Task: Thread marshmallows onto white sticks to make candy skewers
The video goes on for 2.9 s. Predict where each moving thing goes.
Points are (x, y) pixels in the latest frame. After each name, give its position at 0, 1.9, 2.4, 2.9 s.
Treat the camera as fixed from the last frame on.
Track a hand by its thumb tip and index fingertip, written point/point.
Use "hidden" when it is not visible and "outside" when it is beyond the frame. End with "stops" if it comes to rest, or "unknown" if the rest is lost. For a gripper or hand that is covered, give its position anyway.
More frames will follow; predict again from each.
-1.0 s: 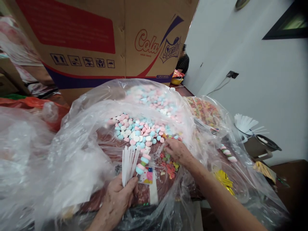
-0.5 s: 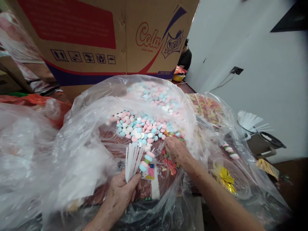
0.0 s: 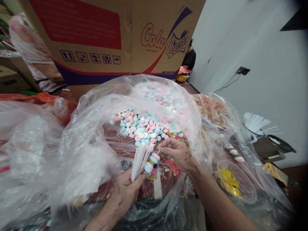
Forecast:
right hand: (161, 149)/(162, 148) (174, 143)/(173, 143) (175, 143)/(172, 143) (170, 143)/(168, 143)

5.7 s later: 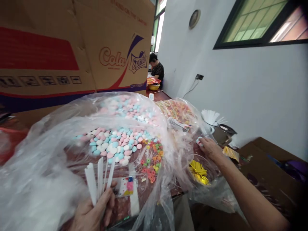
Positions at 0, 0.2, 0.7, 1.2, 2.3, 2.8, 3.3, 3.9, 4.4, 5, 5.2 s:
bundle of white sticks: (96, 181) (96, 181) (97, 181) (97, 182) (104, 178) (102, 178) (99, 178) (98, 181) stops
marshmallow candy skewer: (111, 175) (110, 175) (114, 178) (114, 180) hidden hidden (108, 181) (114, 176) stops
right hand: (199, 143)/(197, 142) (198, 133)/(198, 129) (142, 160)/(144, 163) (144, 163)/(142, 166) (142, 152)/(141, 156) outside (101, 119)/(99, 116) unknown

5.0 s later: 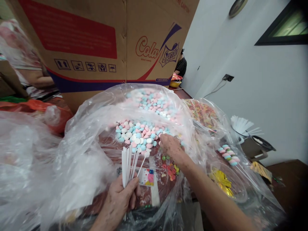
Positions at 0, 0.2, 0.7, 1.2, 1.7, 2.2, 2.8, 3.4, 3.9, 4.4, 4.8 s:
bundle of white sticks: (128, 166) (127, 166) (129, 166) (129, 167) (128, 166) (129, 167) (135, 166) (134, 167) (133, 167) stops
blue marshmallow: hidden hidden hidden (157, 149) hidden hidden (154, 151) (151, 155) (148, 157) (139, 172) (141, 173)
pink marshmallow: hidden hidden (157, 141) (159, 143) (156, 147) (155, 147) (156, 146) (152, 151) (150, 154) (141, 168) (142, 168)
right hand: (162, 143)/(160, 142) (161, 143)/(158, 143) (158, 142)/(155, 141) (160, 146)/(158, 143) (158, 148)/(156, 150) (159, 149)/(156, 149) (156, 149)/(157, 147) (152, 154)/(150, 151) (153, 158)/(147, 153) (162, 149)/(157, 147) (167, 146)/(166, 148)

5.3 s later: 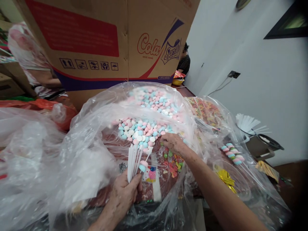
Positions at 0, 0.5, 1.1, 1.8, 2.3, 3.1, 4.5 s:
green gummy ring: hidden hidden (154, 148) (145, 163) (145, 159) stops

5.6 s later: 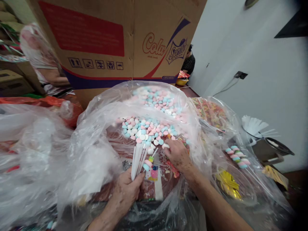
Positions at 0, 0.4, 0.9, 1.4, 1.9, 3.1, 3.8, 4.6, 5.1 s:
pink marshmallow: (164, 148) (161, 147) (158, 149) (155, 151) (148, 159) (149, 159) stops
white marshmallow: (166, 145) (163, 143) (160, 145) (156, 147) (149, 156) (151, 155) stops
left hand: (147, 172)/(143, 185) (146, 173)/(144, 183) (145, 172)/(142, 184) (144, 172)/(143, 182) (143, 172)/(141, 185) (146, 171)/(144, 181) (146, 172)/(144, 179) (145, 173)/(143, 182) unknown
right hand: (168, 147)/(165, 147) (162, 145)/(163, 143) (160, 148)/(158, 142) (158, 151)/(153, 144) (150, 163)/(142, 153) (175, 147)/(171, 149) (171, 148)/(169, 151) (174, 151)/(170, 152) (159, 148)/(159, 145)

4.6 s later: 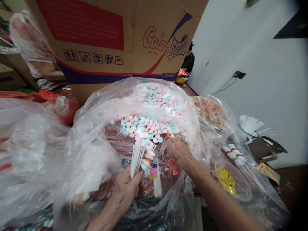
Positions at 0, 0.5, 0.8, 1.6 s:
right hand: (173, 149)/(168, 150) (159, 146)/(158, 143) (157, 149)/(160, 146) (160, 151)/(155, 144)

